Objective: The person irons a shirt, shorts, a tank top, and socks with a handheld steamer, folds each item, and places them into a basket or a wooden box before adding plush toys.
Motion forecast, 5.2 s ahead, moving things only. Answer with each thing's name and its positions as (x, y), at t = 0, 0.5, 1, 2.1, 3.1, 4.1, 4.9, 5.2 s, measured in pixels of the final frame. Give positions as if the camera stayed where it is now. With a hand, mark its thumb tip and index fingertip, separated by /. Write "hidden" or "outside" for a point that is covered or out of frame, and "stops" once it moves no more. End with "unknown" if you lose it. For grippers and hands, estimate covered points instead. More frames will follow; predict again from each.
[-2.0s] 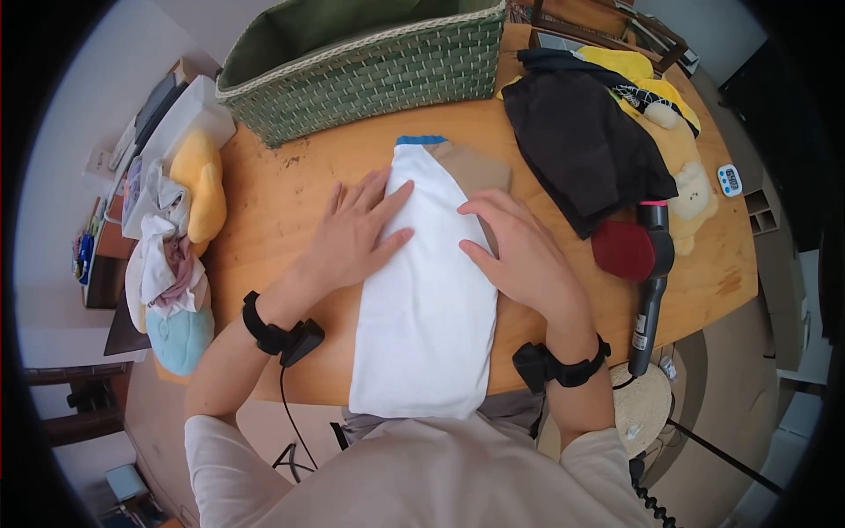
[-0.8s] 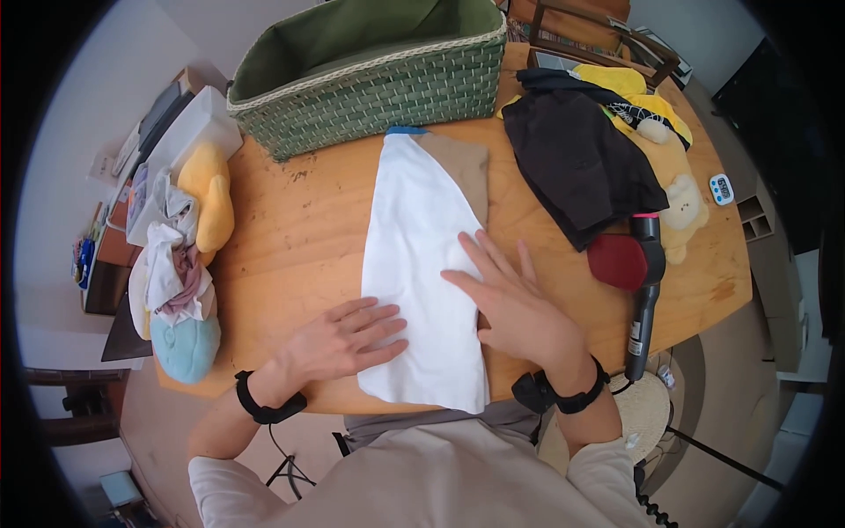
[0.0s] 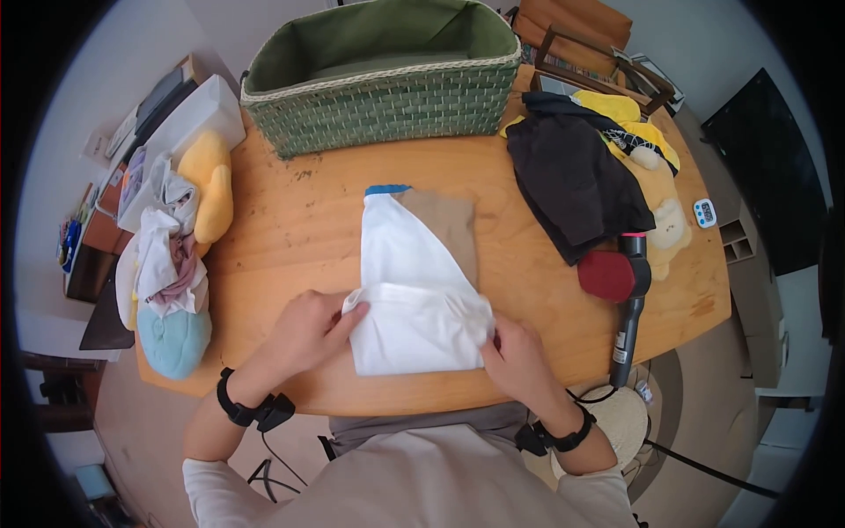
white shirt with tan sleeves and blue collar: (419, 288) (416, 285) (418, 312) (416, 282) (428, 335) (453, 332) (475, 305) (515, 299)
green woven basket: (383, 79) (383, 79) (383, 79) (383, 79) (383, 79) (383, 79) (379, 75) (375, 122)
left hand: (363, 332)/(361, 323) (365, 321)/(361, 283) (378, 426)/(383, 417) (379, 372)/(388, 344) (404, 348)/(393, 285) (421, 349)/(437, 323) (364, 117)/(345, 101) (353, 221)/(335, 198)
right hand: (474, 346)/(484, 333) (458, 309)/(482, 255) (482, 384)/(481, 362) (476, 369)/(472, 341) (435, 385)/(442, 328) (481, 357)/(470, 297) (513, 321)/(494, 289) (557, 326)/(538, 279)

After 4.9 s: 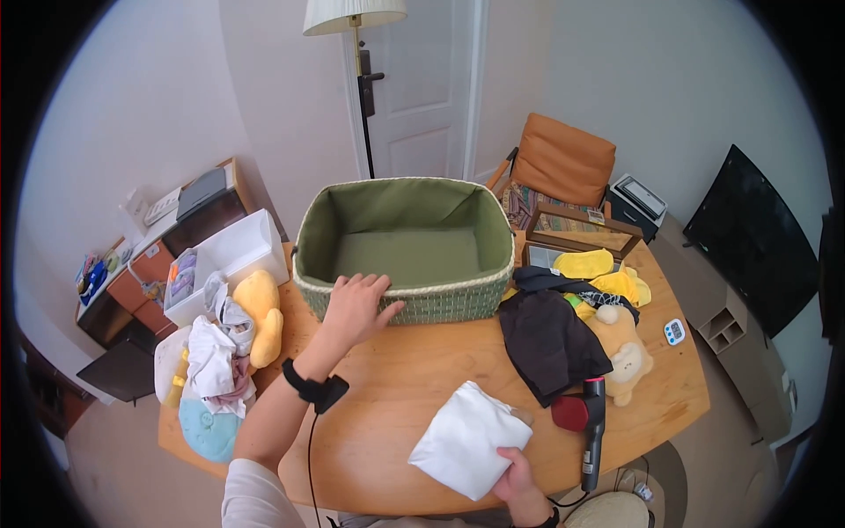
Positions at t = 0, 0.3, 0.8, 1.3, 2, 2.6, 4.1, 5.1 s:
white shirt with tan sleeves and blue collar: (469, 440) (500, 436) (501, 286) (444, 246) stops
green woven basket: (403, 251) (400, 299) (383, 313) (395, 307) (402, 243) stops
white shorts with navy stripes: (211, 356) (211, 356) (211, 356) (211, 356) (211, 356) (211, 356) (211, 356) (195, 320)
pink top: (240, 379) (240, 379) (240, 379) (240, 379) (240, 379) (240, 379) (240, 379) (141, 262)
left hand: (397, 307)/(383, 292) (389, 384)/(379, 369) (388, 426)/(383, 403) (386, 415)/(383, 391) (386, 289)/(381, 259) (369, 358)/(352, 317) outside/(279, 513) (121, 271)/(130, 262)
right hand: (495, 449)/(484, 427) (524, 451)/(514, 421) (496, 339)/(483, 297) (447, 418)/(439, 394) (459, 473)/(461, 464) (486, 481)/(494, 483) (427, 500)/(426, 500) (431, 486)/(434, 486)

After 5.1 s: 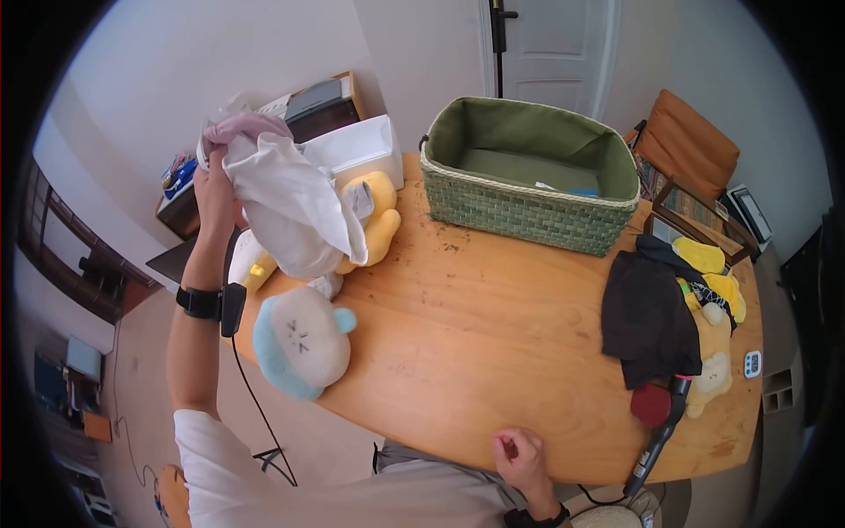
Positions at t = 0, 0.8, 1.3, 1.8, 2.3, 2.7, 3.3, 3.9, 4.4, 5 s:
white shorts with navy stripes: (293, 205) (471, 325) (471, 325) (402, 273) (269, 260) (498, 405) (497, 401) (524, 412) (518, 347) (491, 312)
pink top: (244, 129) (589, 341) (589, 341) (589, 341) (589, 341) (589, 341) (508, 287) (299, 249) (292, 242) (292, 242)
round blue and white plush toy: (302, 342) (309, 329) (286, 311) (298, 324) stops
left hand: (216, 144)/(228, 139) (336, 365)/(339, 320) (331, 314)/(323, 289) (285, 203)/(298, 203) (195, 219)/(213, 207) (440, 371)/(430, 365) (439, 219)/(442, 225) (272, 248)/(277, 258) (444, 319)/(465, 305) (507, 295)/(517, 285)
right hand: (495, 438)/(499, 439) (496, 440)/(503, 430) (495, 438)/(501, 431) (494, 439)/(498, 436) (494, 439)/(499, 433) (495, 447)/(538, 407) (507, 448)/(532, 409) (534, 377)/(535, 344) (565, 350)/(557, 322) (558, 294)/(562, 223)

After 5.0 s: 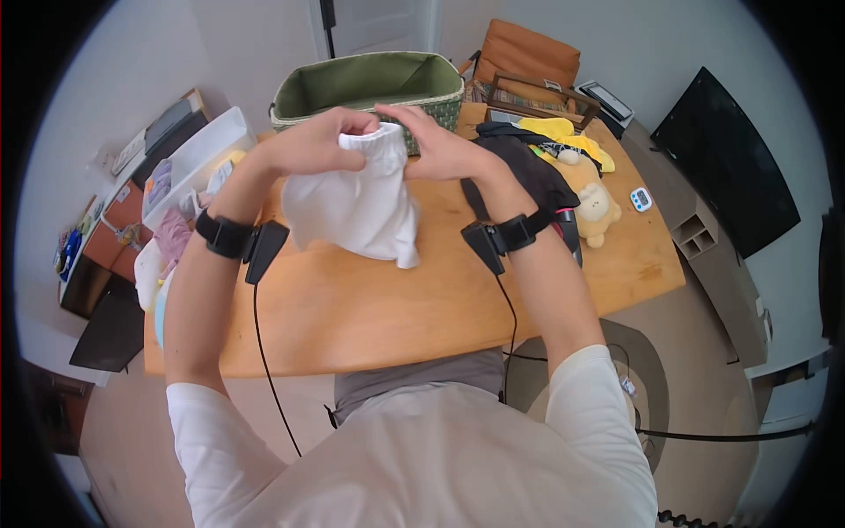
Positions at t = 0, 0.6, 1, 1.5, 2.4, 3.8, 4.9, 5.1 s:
white shorts with navy stripes: (357, 198) (353, 224) (356, 189) (380, 244) (391, 274) (396, 253) stops
left hand: (355, 156)/(361, 149) (284, 177)/(296, 163) (314, 249)/(325, 230) (395, 217)/(409, 208) (327, 216)/(315, 221) (307, 272)/(306, 272) (313, 305)/(318, 292) (315, 301)/(319, 287)
right hand: (403, 160)/(386, 105) (404, 148)/(401, 131) (437, 203)/(428, 187) (325, 335)/(315, 306) (423, 256)/(435, 237) (497, 291)/(498, 286) (505, 298)/(512, 297) (505, 299)/(514, 299)

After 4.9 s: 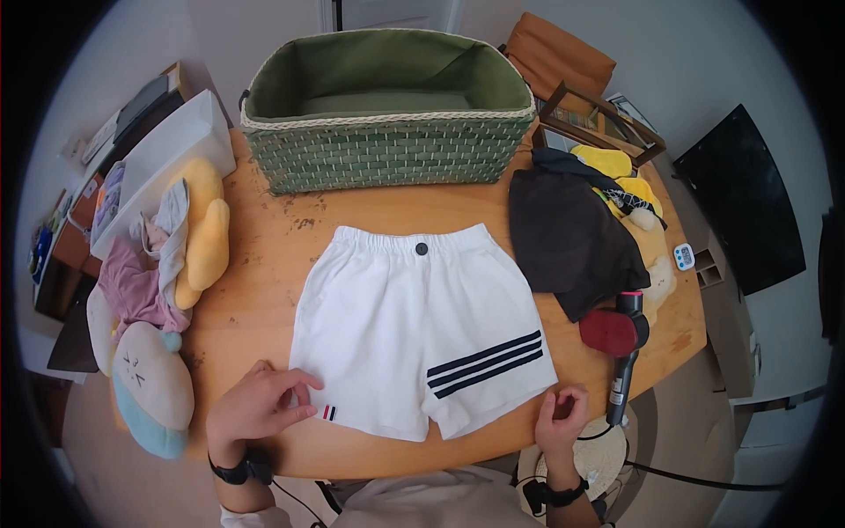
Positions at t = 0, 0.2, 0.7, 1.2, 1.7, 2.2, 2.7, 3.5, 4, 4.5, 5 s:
gray and red handheld steamer: (625, 339) (625, 339) (625, 339) (623, 336) (543, 353) (469, 382) (518, 422) (465, 348) (483, 335) (479, 281) (499, 268)
left hand: (311, 414)/(316, 395) (313, 409)/(317, 389) (311, 401)/(316, 385) (311, 405)/(315, 387) (309, 390)/(308, 378) (307, 378)/(300, 372) (305, 379)/(299, 373) (337, 407)/(323, 385) (445, 430)/(445, 406) (446, 424)/(433, 420) (447, 423)/(440, 412)
right hand: (550, 394)/(560, 396) (551, 396)/(562, 398) (589, 395)/(604, 391) (608, 376)/(618, 359) (540, 420)/(568, 362) (501, 434)/(509, 376) (548, 465)/(554, 405) (492, 416)/(495, 363) (507, 414)/(508, 381) (504, 357)/(499, 335) (515, 343)/(512, 322)

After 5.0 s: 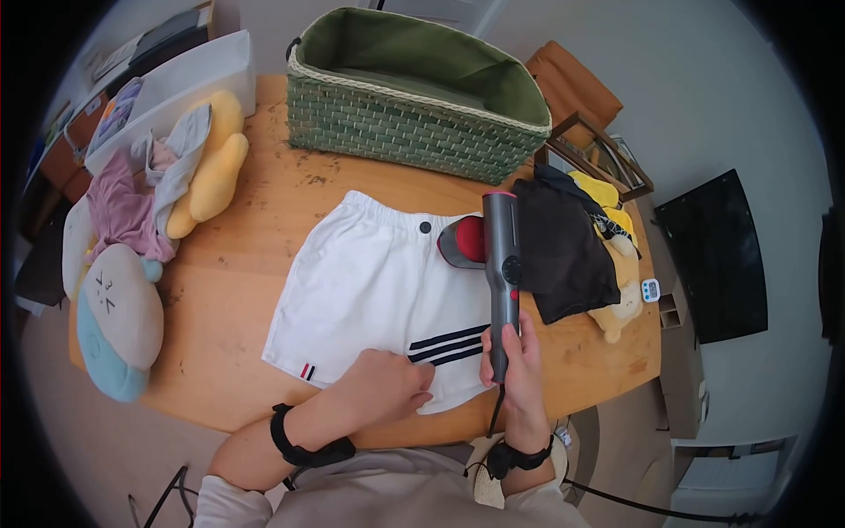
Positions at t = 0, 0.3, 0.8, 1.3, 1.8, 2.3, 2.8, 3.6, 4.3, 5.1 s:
white shorts with navy stripes: (389, 298) (389, 298) (389, 298) (389, 298) (389, 298) (389, 298) (389, 298) (389, 298) (389, 298) (381, 341)
gray and red handheld steamer: (498, 256) (489, 284) (492, 241) (524, 322) (532, 358) (450, 348) (368, 355) (311, 324) (265, 302) (470, 333)
left hand: (427, 396)/(420, 385) (430, 389)/(435, 347) (428, 383)/(435, 348) (426, 386)/(424, 368) (426, 394)/(420, 381) (303, 390)/(303, 372) (251, 374)/(246, 373) (325, 410)/(325, 395) (344, 406)/(345, 400) (357, 420)/(351, 422)
right hand: (504, 325)/(500, 308) (493, 350)/(496, 331) (493, 293)/(491, 281) (544, 393)/(538, 368) (545, 429)/(550, 400) (497, 431)/(496, 383) (435, 426)/(425, 381) (375, 396)/(368, 354) (318, 366)/(306, 323) (499, 400)/(495, 363)

